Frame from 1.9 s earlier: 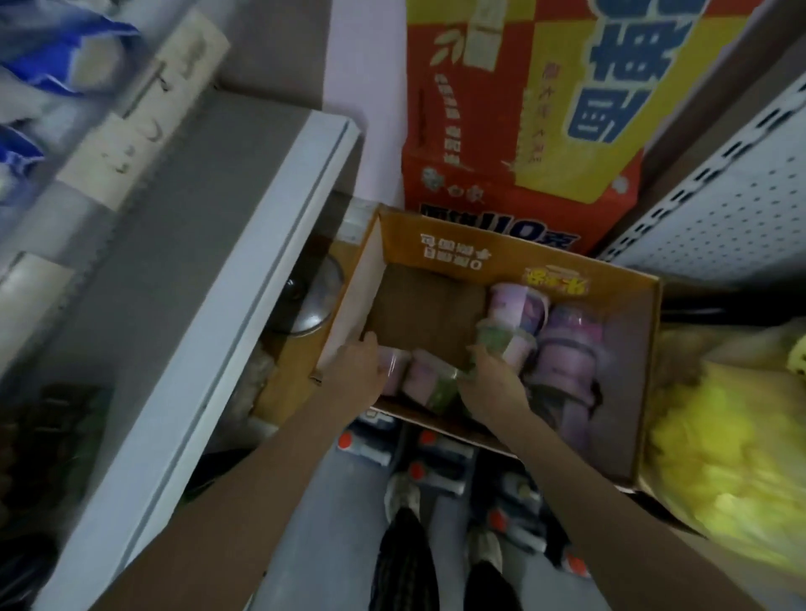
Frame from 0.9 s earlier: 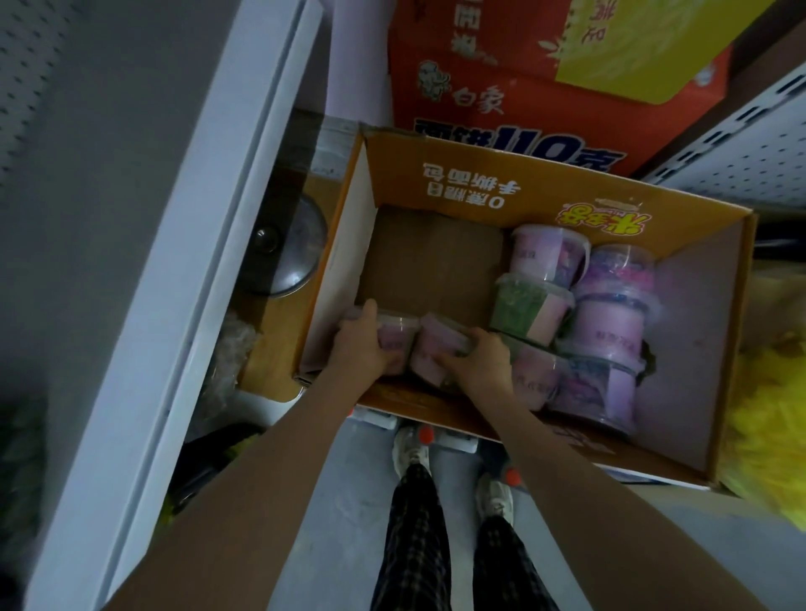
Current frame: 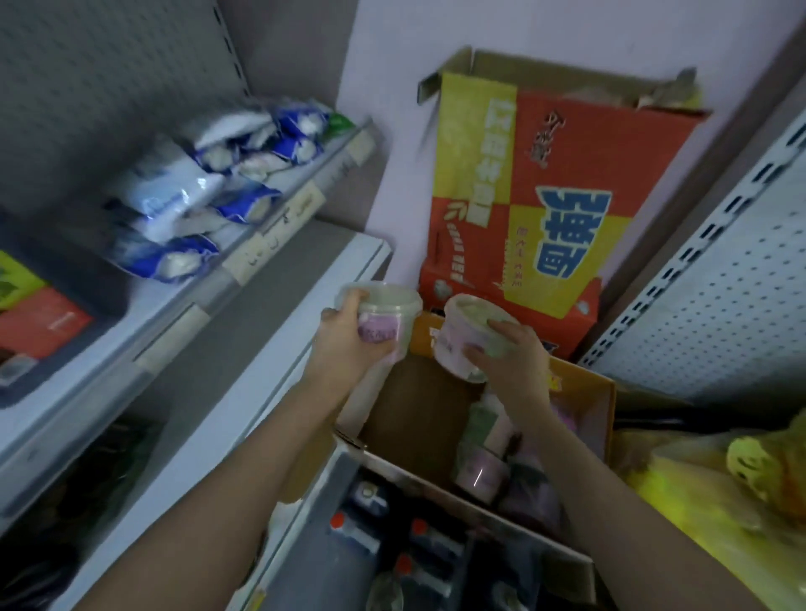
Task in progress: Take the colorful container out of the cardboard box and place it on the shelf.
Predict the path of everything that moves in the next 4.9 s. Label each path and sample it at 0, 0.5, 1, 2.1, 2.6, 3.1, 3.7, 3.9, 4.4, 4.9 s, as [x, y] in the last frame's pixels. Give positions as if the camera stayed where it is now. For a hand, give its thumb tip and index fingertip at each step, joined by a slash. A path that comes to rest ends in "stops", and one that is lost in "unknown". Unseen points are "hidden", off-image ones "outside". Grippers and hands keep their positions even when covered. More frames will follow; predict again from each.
clear tub of green pods with pink label: [382, 320] [241, 199] outside outside outside outside stops
clear tub of green pods with pink label: [474, 338] [445, 208] outside outside outside outside stops
left hand: [398, 343]/[369, 295] [269, 263]/[163, 162] unknown
right hand: [464, 346]/[487, 322] [430, 243]/[456, 173] outside outside outside outside [437, 312]/[422, 284] [491, 343]/[480, 322] [556, 422]/[550, 411] [541, 448]/[558, 433]

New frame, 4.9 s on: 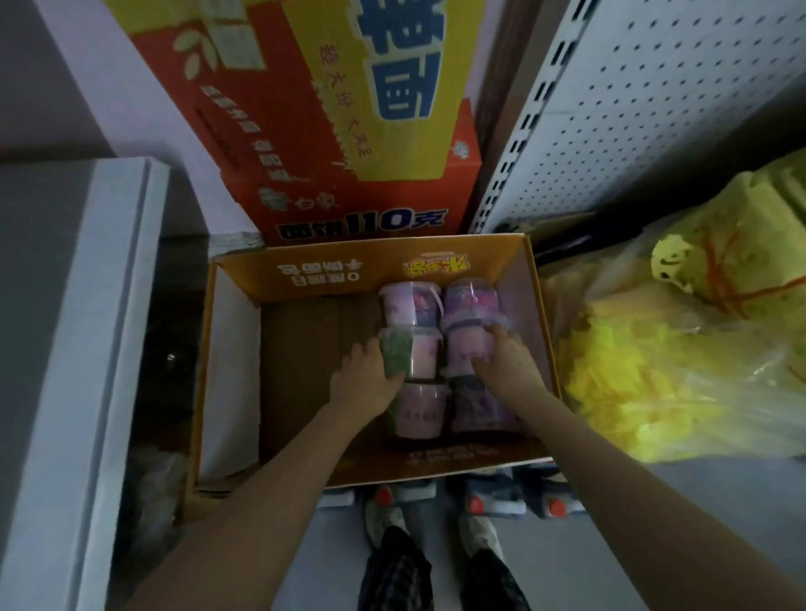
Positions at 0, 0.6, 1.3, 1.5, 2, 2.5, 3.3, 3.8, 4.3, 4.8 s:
clear tub of green pods with pink label: [411, 353] [413, 350] [361, 356] [314, 373] hidden hidden hidden hidden hidden hidden
clear tub of pink and purple pods with pink label: [474, 348] [474, 347] [467, 345] [460, 345] [199, 328] hidden hidden hidden hidden hidden
left hand: [402, 368]/[378, 342] [433, 360]/[382, 322] [391, 366]/[317, 322] [351, 379]/[250, 330] unknown
right hand: [475, 357]/[487, 328] [452, 351]/[504, 327] [447, 352]/[490, 306] [441, 354]/[485, 298] [45, 445]/[210, 133] unknown

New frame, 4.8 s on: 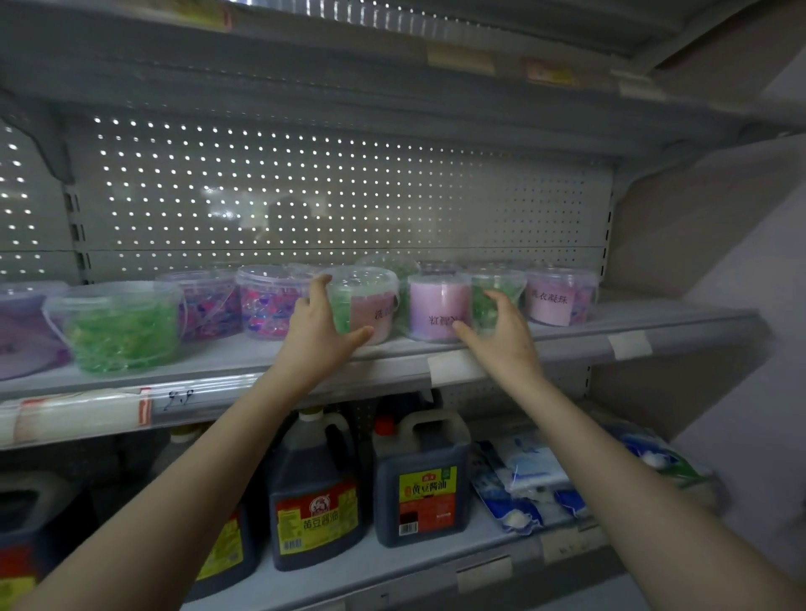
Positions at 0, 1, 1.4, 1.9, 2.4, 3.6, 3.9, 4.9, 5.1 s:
clear tub of pink and blue pods with pink label: outside outside outside outside outside outside outside [386, 376] [295, 339]
clear tub of pink and blue pods with pink label: outside outside outside outside outside outside outside [576, 410] [499, 365]
left hand: [371, 333]/[328, 275] outside outside outside outside outside outside [420, 401]/[338, 315] [335, 362]/[248, 287]
right hand: [453, 322]/[485, 287] outside outside outside outside outside outside [559, 420]/[637, 377] [476, 369]/[546, 321]

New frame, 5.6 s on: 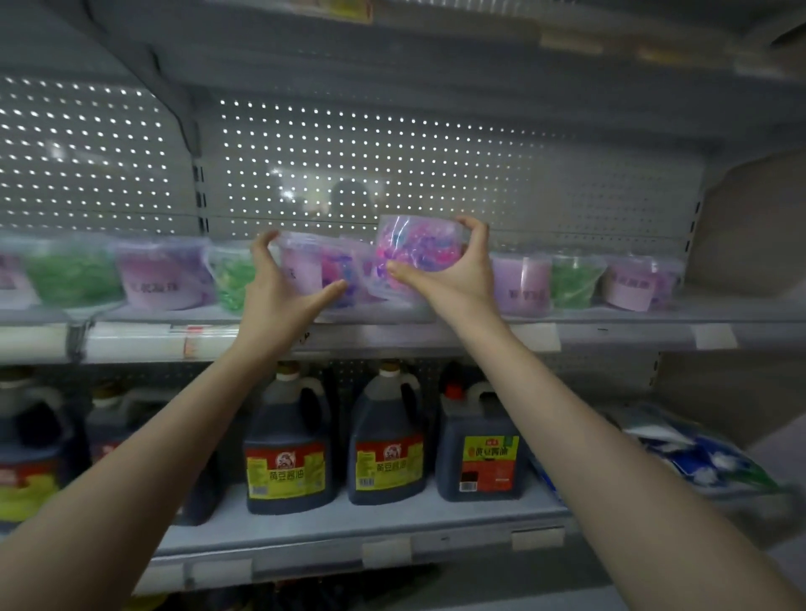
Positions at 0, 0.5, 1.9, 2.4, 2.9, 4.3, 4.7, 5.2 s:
clear tub of pink and blue pods with pink label: [418, 257] [392, 275] hidden hidden hidden hidden hidden hidden
left hand: [341, 282]/[278, 233] [332, 289]/[276, 242] [631, 572]/[631, 542] outside outside outside outside outside
right hand: [389, 264]/[449, 218] [364, 283]/[414, 241] outside outside outside outside outside outside

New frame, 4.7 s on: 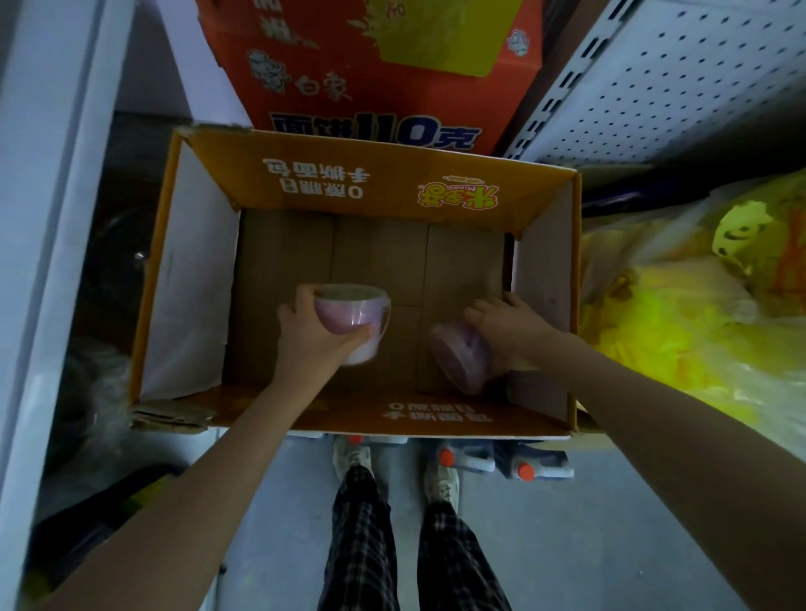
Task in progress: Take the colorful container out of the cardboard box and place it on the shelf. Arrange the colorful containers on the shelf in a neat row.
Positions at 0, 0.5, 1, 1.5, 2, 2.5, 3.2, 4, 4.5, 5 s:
clear tub of green pods with pink label: [350, 322] [279, 285] hidden hidden hidden hidden hidden hidden hidden hidden
clear tub of pink and blue pods with pink label: [466, 355] [454, 286] hidden hidden hidden hidden hidden hidden hidden hidden
left hand: [372, 332]/[321, 284] [336, 294]/[232, 238] unknown
right hand: [479, 371]/[458, 323] [452, 334]/[474, 246] unknown

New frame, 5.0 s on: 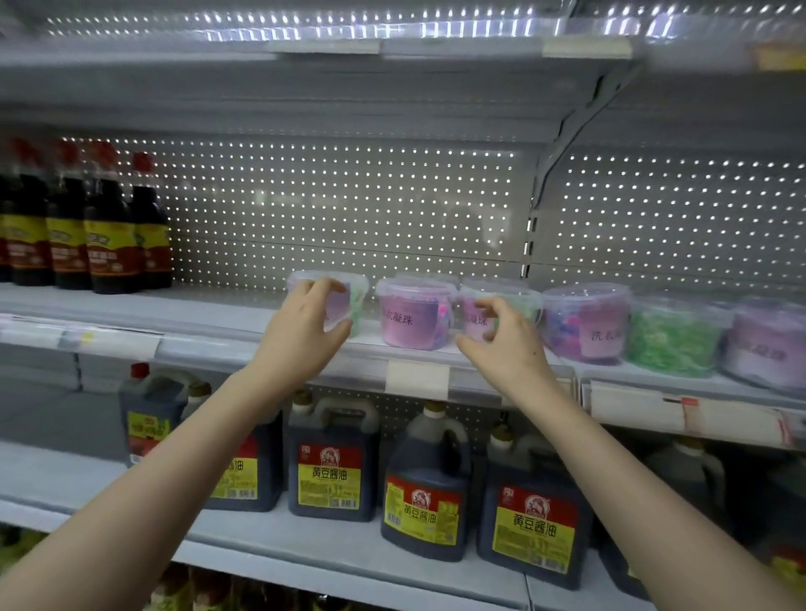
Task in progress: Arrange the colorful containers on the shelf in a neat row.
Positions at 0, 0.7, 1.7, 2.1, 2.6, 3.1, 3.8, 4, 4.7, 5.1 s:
clear tub of green pods with pink label: [327, 302] [301, 290] [326, 279] [302, 268] hidden hidden hidden hidden hidden hidden
clear tub of pink and blue pods with pink label: [416, 311] [370, 304] [357, 294] [318, 290] [299, 287] [287, 282] stops
clear tub of green pods with pink label: [425, 286] [425, 286] [425, 286] [425, 286] [425, 286] [408, 293] [361, 282] [358, 280] [338, 276] [338, 276]
clear tub of green pods with pink label: [500, 312] [500, 312] [500, 312] [500, 312] [500, 312] [500, 312] [500, 312] [500, 312] [494, 319] [479, 317]
left hand: [349, 319]/[341, 288] [305, 291]/[320, 274] [318, 271]/[331, 262] [282, 261]/[304, 244] [263, 284]/[277, 270] [286, 287]/[299, 264] [298, 285]/[310, 260] [298, 294]/[313, 267] [360, 322]/[372, 299] [351, 315]/[371, 306]
right hand: [455, 331]/[470, 297] [358, 305]/[384, 279] [360, 300]/[370, 277] [325, 287]/[334, 270] [325, 289]/[325, 265] [419, 288]/[414, 275] [381, 280]/[379, 277] [371, 282]/[374, 274] [466, 307]/[467, 283] [459, 302]/[464, 290]

